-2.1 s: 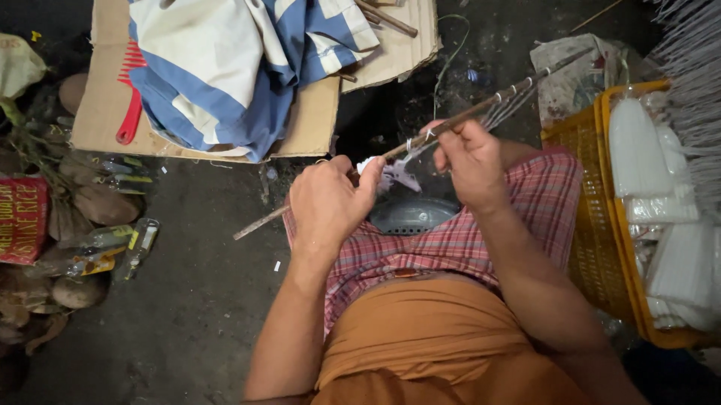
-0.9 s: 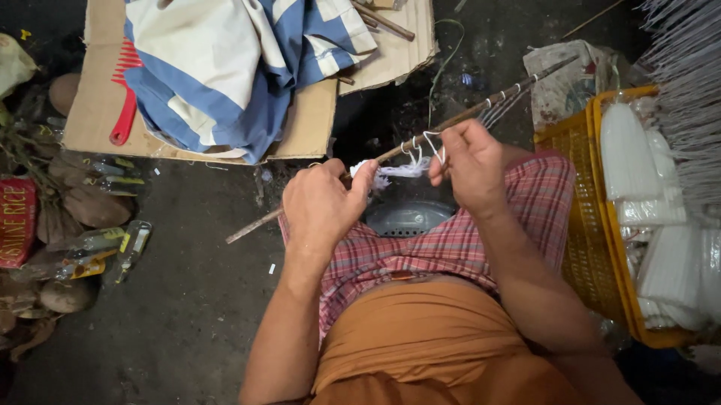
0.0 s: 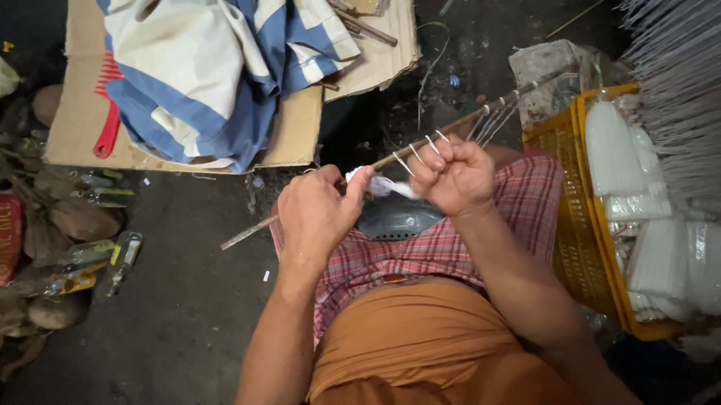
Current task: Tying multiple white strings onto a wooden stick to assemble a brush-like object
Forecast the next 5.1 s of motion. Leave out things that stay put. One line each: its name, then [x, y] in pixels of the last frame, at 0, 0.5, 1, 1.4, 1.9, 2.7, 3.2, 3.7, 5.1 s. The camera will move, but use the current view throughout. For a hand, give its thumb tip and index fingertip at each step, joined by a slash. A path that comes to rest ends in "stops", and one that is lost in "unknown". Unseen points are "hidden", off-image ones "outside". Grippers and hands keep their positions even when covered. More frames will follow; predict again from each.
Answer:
wooden stick with hanging white strings: [399, 154] [395, 147] [375, 108] [385, 127] [390, 142] [455, 119] [451, 119] stops
bundle of white strings: [381, 183] [382, 173] [367, 163] [357, 161] [368, 177] stops
left hand: [369, 174]/[338, 196] [359, 169]/[336, 188] [333, 134]/[314, 160] [347, 149]/[331, 171] [355, 163]/[341, 179] [364, 171]/[339, 195] [358, 170]/[341, 193] [359, 171]/[343, 192] [362, 170]/[337, 193]
right hand: [458, 151]/[452, 159] [472, 136]/[465, 144] [448, 151]/[448, 161] [448, 145]/[454, 137] [417, 145]/[417, 118] [379, 173]/[379, 155] [385, 169]/[384, 158] [381, 173]/[382, 167] [426, 142]/[421, 142]

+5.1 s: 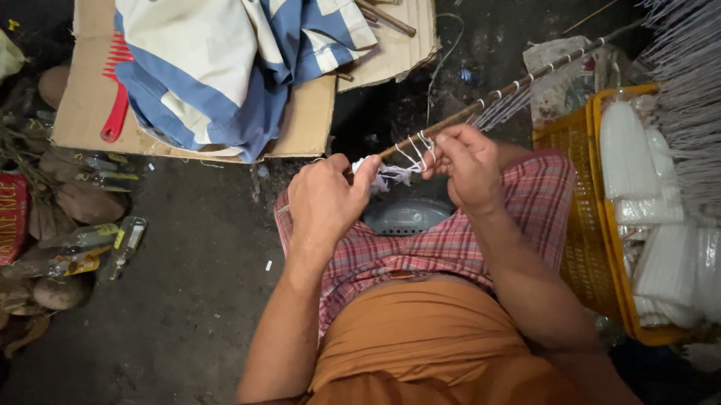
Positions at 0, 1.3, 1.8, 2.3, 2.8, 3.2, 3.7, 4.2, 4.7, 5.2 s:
wooden stick with hanging white strings: [467, 111] [480, 117] [473, 106] [459, 79] [468, 100] [486, 92] stops
bundle of white strings: [383, 173] [401, 180] [391, 175] [381, 161] [380, 171] [388, 167] [382, 163] [384, 164] [379, 169] [377, 164]
left hand: [375, 163]/[348, 185] [383, 167]/[355, 186] [367, 162]/[346, 181] [360, 135]/[340, 156] [375, 151]/[362, 142] [366, 156]/[354, 176] [367, 156]/[350, 180] [373, 160]/[353, 182] [371, 159]/[350, 182] [379, 160]/[345, 181]
right hand: [441, 136]/[435, 137] [479, 142]/[476, 148] [468, 152]/[465, 163] [444, 151]/[444, 158] [391, 156]/[386, 151] [416, 125]/[410, 121] [395, 162]/[392, 152] [407, 144]/[403, 145] [398, 154]/[392, 154] [405, 150]/[402, 150]

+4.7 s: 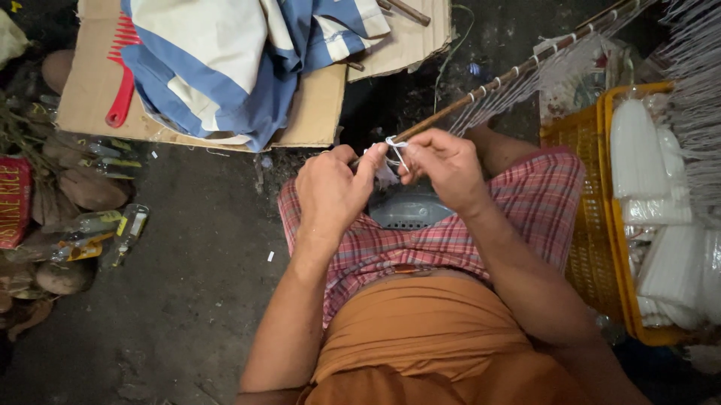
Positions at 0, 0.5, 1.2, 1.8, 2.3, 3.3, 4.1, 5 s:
wooden stick with hanging white strings: [498, 81] [498, 84] [494, 87] [497, 87] [496, 86] [498, 88] [521, 87] [493, 47]
bundle of white strings: [389, 161] [386, 155] [384, 159] [381, 159] [378, 162] [373, 166] [386, 172] [377, 147]
left hand: [382, 150]/[358, 174] [389, 152]/[353, 172] [385, 152]/[354, 171] [385, 155]/[354, 173] [384, 154]/[353, 172] [376, 157]/[355, 177] [383, 156]/[360, 175] [368, 117]/[343, 141]
right hand: [407, 146]/[402, 146] [415, 143]/[411, 142] [410, 147]/[403, 147] [421, 135]/[415, 130] [419, 138]/[418, 140] [424, 136]/[417, 139] [480, 134]/[475, 143] [450, 146]/[447, 154]

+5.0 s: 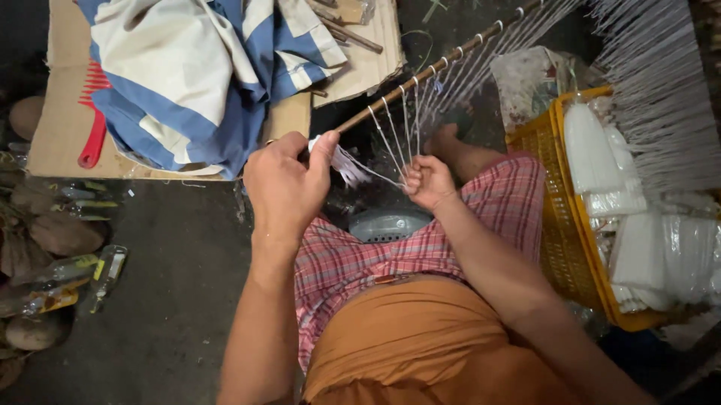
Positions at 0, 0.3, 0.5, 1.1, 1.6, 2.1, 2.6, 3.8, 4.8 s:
wooden stick with hanging white strings: [434, 69] [436, 80] [444, 82] [434, 96] [449, 90] [447, 91] [442, 91] [438, 82] [449, 90]
bundle of white strings: [342, 164] [342, 158] [354, 173] [356, 177] [358, 180] [358, 179] [355, 181] [351, 179] [364, 174]
left hand: [331, 138]/[311, 161] [339, 146]/[324, 142] [345, 155]/[331, 139] [339, 178]/[350, 157] [338, 177]/[352, 161] [339, 177]/[348, 165] [337, 180]/[344, 169] [330, 172]/[337, 162] [345, 172]/[357, 159]
right hand: [418, 159]/[416, 167] [404, 185]/[403, 183] [374, 195]/[373, 196] [375, 145]/[371, 147] [373, 166]/[369, 165] [392, 148]/[388, 155] [394, 145]/[390, 154] [398, 198]/[395, 197] [381, 162]/[379, 159]

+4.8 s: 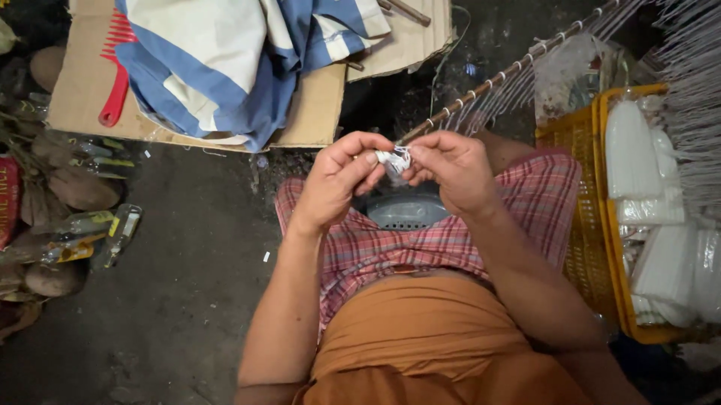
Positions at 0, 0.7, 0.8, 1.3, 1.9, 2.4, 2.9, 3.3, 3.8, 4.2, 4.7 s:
wooden stick with hanging white strings: [501, 77] [499, 76] [497, 76] [495, 77] [495, 76] [495, 75] [520, 73] [503, 44] [513, 44] [539, 25] [538, 39]
bundle of white strings: [394, 161] [388, 162] [388, 163] [389, 163] [391, 165] [391, 164] [388, 165] [390, 147] [400, 147] [398, 143] [412, 147]
left hand: [376, 158]/[390, 145] [374, 159]/[387, 143] [373, 160]/[383, 146] [374, 160]/[382, 148] [375, 159]/[383, 147] [373, 159]/[382, 147] [374, 158]/[383, 147] [371, 133]/[380, 120] [374, 132]/[383, 118] [381, 128]/[389, 114] [398, 134]/[404, 123]
right hand: [413, 149]/[410, 145] [428, 136]/[425, 141] [429, 134]/[424, 140] [410, 159]/[413, 157] [420, 164]/[409, 148] [419, 169]/[405, 145] [409, 171]/[403, 157] [424, 188]/[428, 188] [456, 108]/[467, 100] [439, 178]/[445, 173] [439, 145]/[434, 110]

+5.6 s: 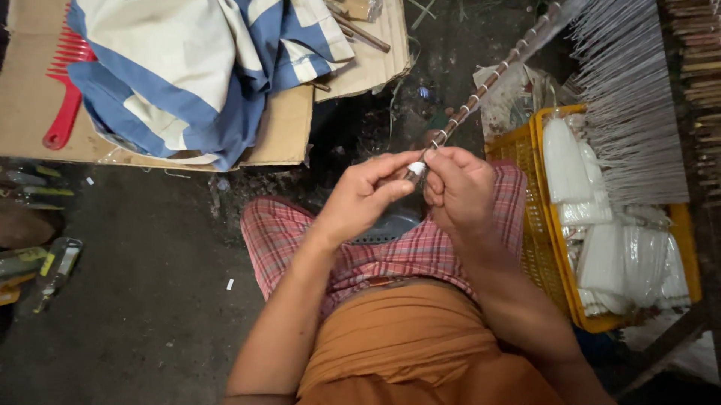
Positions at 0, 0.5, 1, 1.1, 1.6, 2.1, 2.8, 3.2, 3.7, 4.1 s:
wooden stick with hanging white strings: [487, 84] [488, 87] outside outside outside outside outside outside hidden hidden
bundle of white strings: [415, 172] [422, 179] [376, 194] [355, 198] [355, 197] [344, 202] [347, 200] [346, 196] stops
left hand: [414, 187]/[419, 157] [422, 182]/[422, 181] [350, 186]/[353, 186] [338, 189]/[341, 192] [334, 189]/[333, 190] [335, 192]/[333, 194] [335, 190]/[334, 193] [332, 190]/[332, 188] [337, 193]/[344, 192] [342, 192]/[344, 194]
right hand: [429, 152]/[427, 154] [443, 147]/[442, 151] outside outside outside outside outside outside [558, 119]/[557, 110] [354, 36]/[343, 15]

